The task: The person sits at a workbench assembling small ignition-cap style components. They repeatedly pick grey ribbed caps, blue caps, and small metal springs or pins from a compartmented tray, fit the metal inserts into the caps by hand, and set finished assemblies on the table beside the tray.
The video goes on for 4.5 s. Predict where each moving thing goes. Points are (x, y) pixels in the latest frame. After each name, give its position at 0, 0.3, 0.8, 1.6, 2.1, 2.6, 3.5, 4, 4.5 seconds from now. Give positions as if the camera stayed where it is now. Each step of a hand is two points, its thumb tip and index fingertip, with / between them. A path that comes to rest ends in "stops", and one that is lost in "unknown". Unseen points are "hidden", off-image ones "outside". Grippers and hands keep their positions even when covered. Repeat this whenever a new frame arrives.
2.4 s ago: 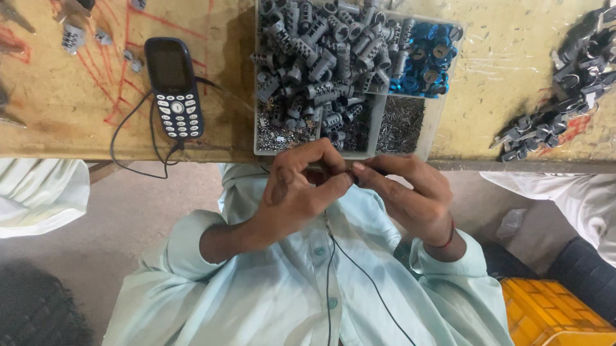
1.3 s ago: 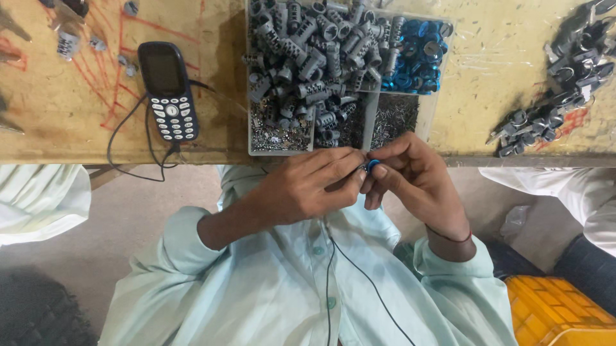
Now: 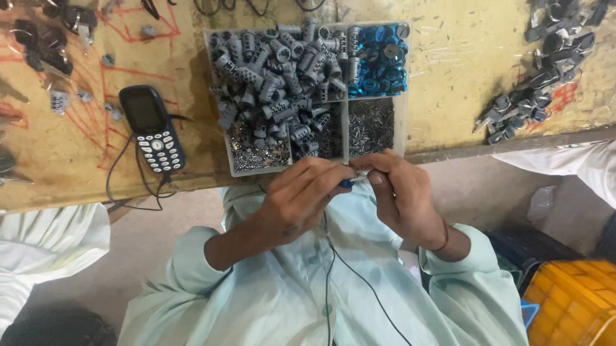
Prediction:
grey slotted lock cylinder: (338, 183) (372, 151) (440, 89) stops
blue lock cap: (346, 183) (379, 154) (444, 99) stops
black-headed keys on a ring: (366, 176) (348, 196) (452, 116) stops
left hand: (343, 188)/(345, 170) (345, 204)/(349, 186) (263, 176)/(264, 161) (326, 170)/(332, 157) (335, 175)/(333, 164) (338, 171)/(347, 160) (329, 179)/(326, 173) (341, 173)/(347, 167) (340, 181)/(345, 177)
right hand: (375, 169)/(365, 161) (356, 203)/(343, 162) (340, 148)/(343, 139) (346, 161)/(348, 163) (344, 164)/(347, 167) (364, 152)/(376, 156) (373, 137)/(378, 129) (354, 174)/(362, 168) (355, 184)/(359, 178)

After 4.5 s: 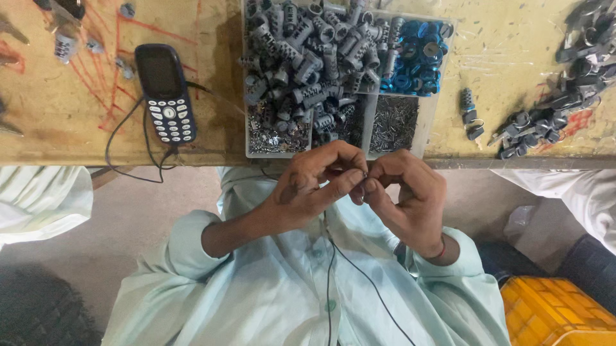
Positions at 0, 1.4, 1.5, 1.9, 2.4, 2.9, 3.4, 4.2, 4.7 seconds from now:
grey slotted lock cylinder: hidden hidden hidden hidden (353, 113) (357, 175) (355, 177) (344, 179) (360, 166)
blue lock cap: hidden hidden hidden hidden hidden hidden hidden (428, 60) (373, 167)
left hand: (359, 176)/(362, 172) (345, 178)/(347, 172) (344, 183)/(347, 180) (339, 192)/(341, 183) (338, 188)/(340, 182) (347, 180)/(345, 176) (344, 180)/(336, 174) (349, 188)/(354, 177) (345, 181)/(354, 172)
right hand: (370, 181)/(375, 175) (363, 175)/(361, 173) (361, 177)/(361, 178) (351, 185)/(354, 178) (355, 123)/(358, 111) (362, 173)/(360, 161) (367, 176)/(359, 166) (434, 57)/(434, 62) (379, 180)/(374, 159)

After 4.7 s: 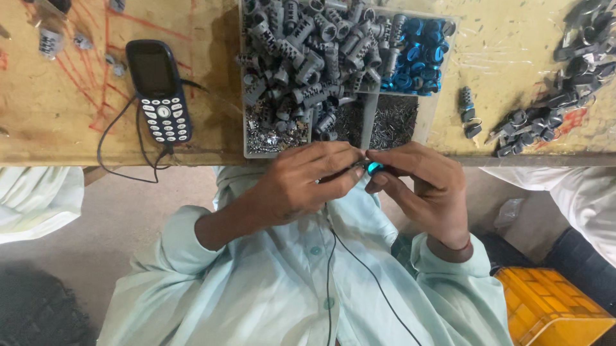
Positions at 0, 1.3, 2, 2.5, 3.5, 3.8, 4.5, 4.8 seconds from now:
black-headed keys on a ring: (472, 123) (484, 127) (397, 165) (361, 162) hidden hidden hidden hidden
grey slotted lock cylinder: (360, 166) (352, 172) (365, 177) (346, 179) hidden hidden hidden hidden
blue lock cap: (372, 167) (363, 175) (360, 178) (358, 180) hidden hidden hidden hidden
left hand: (345, 181)/(355, 173) (357, 179)/(365, 159) (352, 180)/(362, 166) (355, 187)/(353, 167) (267, 164)/(275, 149) (281, 152)/(282, 140) (319, 165)/(325, 153) (350, 179)/(363, 166)
right hand: (378, 180)/(374, 159) (477, 136)/(500, 129) (386, 181)/(422, 180) (364, 198)/(388, 175) (352, 143)/(361, 134) (353, 140)/(352, 131) (368, 158)/(361, 157) (372, 174)/(361, 172)

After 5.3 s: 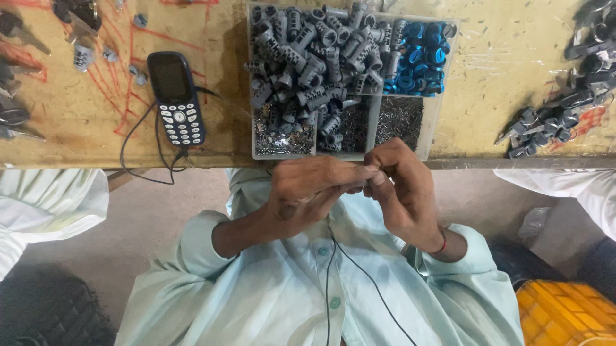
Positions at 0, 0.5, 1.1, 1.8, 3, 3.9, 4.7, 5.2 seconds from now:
left hand: (355, 180)/(368, 167) (349, 180)/(352, 167) (350, 172)/(352, 162) (353, 172)/(354, 161) (357, 166)/(358, 156) (361, 179)/(361, 173) (360, 182)/(363, 172) (342, 205)/(349, 202)
right hand: (375, 170)/(371, 168) (365, 175)/(379, 163) (370, 163)/(375, 158) (368, 160)/(376, 150) (399, 136)/(406, 134) (393, 141)/(403, 135) (376, 180)/(376, 176) (365, 205)/(369, 177)

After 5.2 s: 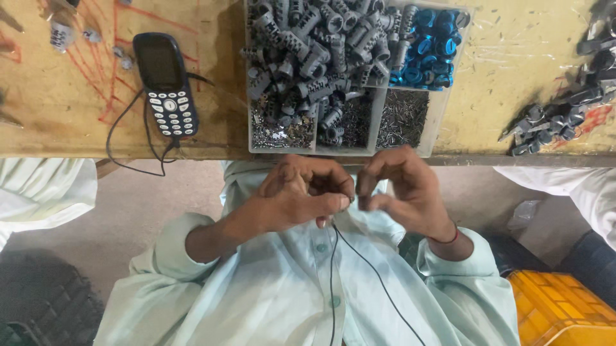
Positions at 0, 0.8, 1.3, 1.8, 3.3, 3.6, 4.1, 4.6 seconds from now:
grey slotted lock cylinder: hidden (364, 180) (357, 170) hidden (363, 169) (359, 170) (354, 172) (346, 175)
blue lock cap: hidden hidden hidden hidden (367, 170) (366, 173) (363, 178) (356, 176)
black-headed keys on a ring: hidden hidden hidden hidden hidden hidden (563, 132) (384, 174)
left hand: (342, 202)/(348, 198) (353, 188)/(347, 185) (355, 172)/(350, 164) (360, 192)/(363, 177) (355, 180)/(358, 174) (361, 188)/(376, 168) (366, 184)/(377, 163) (347, 177)/(360, 161)
right hand: (366, 203)/(370, 174) (369, 176)/(364, 163) (374, 178)/(366, 165) (430, 55)/(437, 52) (385, 174)/(382, 160) (362, 178)/(364, 145) (552, 123)/(560, 126) (391, 176)/(394, 165)

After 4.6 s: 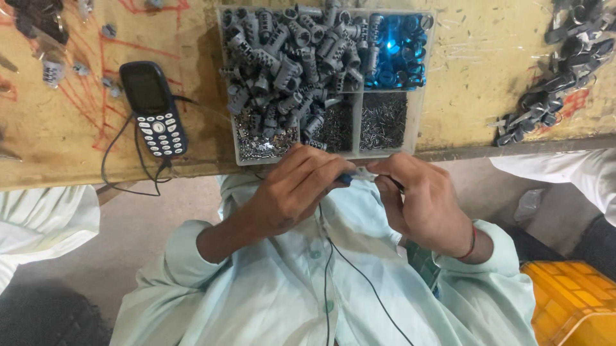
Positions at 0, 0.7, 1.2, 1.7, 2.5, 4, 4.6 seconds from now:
grey slotted lock cylinder: (336, 179) hidden hidden (481, 73) stops
blue lock cap: (345, 179) hidden hidden (484, 84) stops
black-headed keys on a ring: (371, 175) hidden hidden (484, 105) stops
left hand: (334, 180)/(343, 164) (274, 162)/(271, 154) (252, 170)/(258, 155) (269, 162)/(265, 153) (267, 165)/(269, 149) (331, 167)/(332, 160) (341, 173)/(344, 166)
right hand: (378, 176)/(378, 164) (482, 75)/(476, 61) (454, 72)/(464, 63) (343, 145)/(345, 136) (358, 133)/(355, 127) (385, 137)/(390, 125) (355, 175)/(361, 165)

